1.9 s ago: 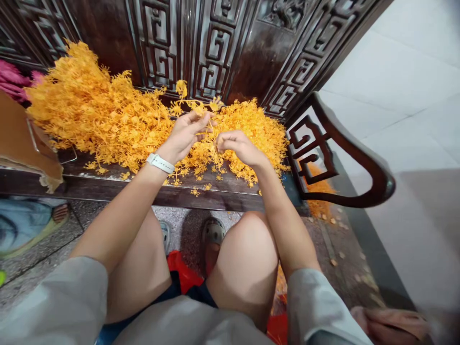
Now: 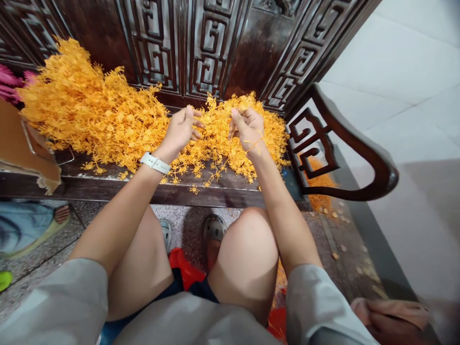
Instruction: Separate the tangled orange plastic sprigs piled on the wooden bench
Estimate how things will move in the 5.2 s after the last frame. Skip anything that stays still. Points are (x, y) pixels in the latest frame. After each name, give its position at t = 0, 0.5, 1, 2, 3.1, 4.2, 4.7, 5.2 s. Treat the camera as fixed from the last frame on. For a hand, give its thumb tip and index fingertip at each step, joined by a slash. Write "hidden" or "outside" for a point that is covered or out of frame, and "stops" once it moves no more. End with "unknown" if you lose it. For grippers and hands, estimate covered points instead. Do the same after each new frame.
orange plastic sprig: (237, 134) (235, 133) (242, 146) (247, 145) (250, 135) (249, 118) (222, 125) (258, 137)
left hand: (201, 110)/(200, 117) (206, 122)/(203, 128) (199, 124)/(202, 115) (210, 116)/(211, 124) unknown
right hand: (234, 103)/(232, 115) (232, 108)/(235, 118) (240, 108)/(238, 122) (247, 104)/(242, 120) (237, 107)/(245, 123) (241, 101)/(240, 114) (213, 118)/(219, 129) (257, 106)/(256, 120)

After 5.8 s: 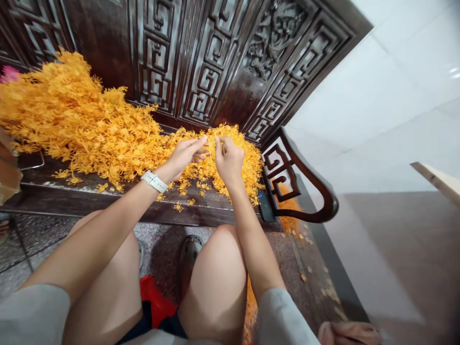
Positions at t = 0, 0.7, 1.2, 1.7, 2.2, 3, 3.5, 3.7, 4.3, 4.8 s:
orange plastic sprig: (221, 149) (298, 207) (274, 278) hidden hidden hidden hidden hidden hidden hidden
orange plastic sprig: hidden hidden hidden hidden hidden (216, 155) (259, 128) (254, 128) (219, 128) (220, 135)
left hand: (207, 135)/(208, 147) (198, 153)/(193, 153) (193, 151)/(189, 151) (195, 144)/(190, 135) (199, 186)/(196, 183) (174, 163)/(167, 142) (174, 155)/(163, 134) (179, 154)/(173, 135) (233, 177)/(225, 153) (209, 153)/(213, 154)
right hand: (216, 138)/(214, 146) (333, 180)/(318, 196) (292, 274)/(282, 272) unknown

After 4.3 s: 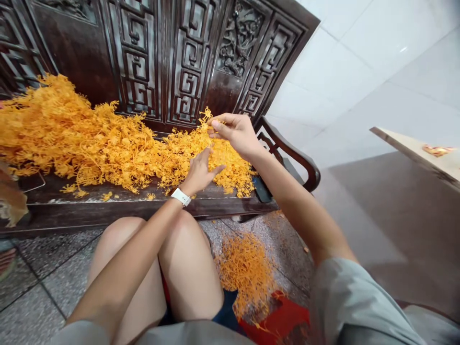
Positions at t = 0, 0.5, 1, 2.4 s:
orange plastic sprig: (207, 125) (208, 133) (173, 120) (166, 143)
left hand: (226, 167)/(216, 148) (201, 150)/(205, 151) (190, 141)/(191, 147) (183, 144)/(180, 147)
right hand: (210, 123)/(209, 126) (261, 80)/(256, 74) (201, 156)/(198, 154) (189, 188)/(199, 197)

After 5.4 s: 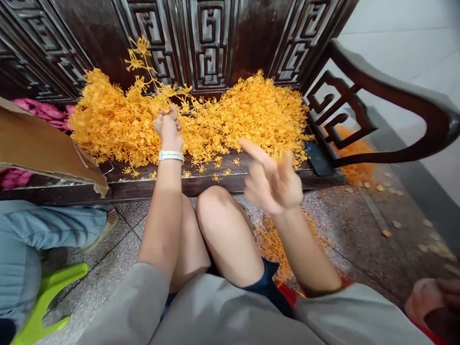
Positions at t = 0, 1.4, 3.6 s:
orange plastic sprig: (162, 91) (201, 108) (173, 108)
left hand: (177, 106)/(169, 111) (206, 112)/(206, 123) (179, 106)/(180, 116)
right hand: (241, 164)/(245, 147) (305, 299)/(287, 293) (248, 180)/(250, 189)

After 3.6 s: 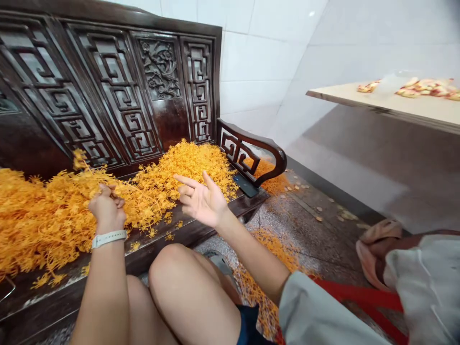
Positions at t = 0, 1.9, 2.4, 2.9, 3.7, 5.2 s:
orange plastic sprig: (103, 182) (143, 166) (145, 182) (138, 173) (159, 188) (164, 188)
left hand: (109, 179)/(112, 187) (156, 173)/(160, 181) (155, 176)/(157, 183) (138, 171)/(140, 180) (168, 181)/(166, 193) (169, 180)/(167, 192)
right hand: (174, 228)/(183, 233) (169, 197)/(169, 202) (172, 194)/(176, 204) (173, 199)/(165, 220) (179, 179)/(195, 169) (182, 181)/(192, 192)

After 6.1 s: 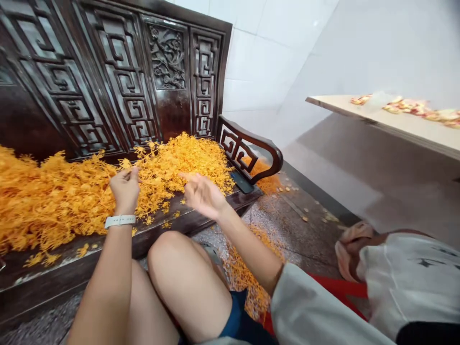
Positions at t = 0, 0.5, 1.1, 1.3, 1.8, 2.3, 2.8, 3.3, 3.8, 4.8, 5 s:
orange plastic sprig: (142, 165) (146, 175) (169, 186) (172, 188) (172, 190) (157, 187) (175, 188) (182, 188) (183, 193) (164, 192) (166, 191)
left hand: (138, 167)/(141, 169) (145, 166)/(147, 170) (165, 169)/(159, 183) (171, 176)/(171, 185) (166, 179)/(176, 177) (152, 172)/(153, 173) (172, 171)/(173, 170) (178, 181)/(183, 179) (188, 176)/(189, 178) (159, 163)/(158, 170) (163, 164)/(166, 169)
right hand: (193, 183)/(191, 192) (204, 230)/(203, 226) (179, 180)/(178, 184) (173, 171)/(177, 178) (172, 189)/(184, 203) (199, 177)/(188, 186) (186, 175)/(188, 175) (186, 168)/(195, 167) (185, 173)/(192, 174) (170, 285)/(172, 275) (181, 175)/(171, 189)

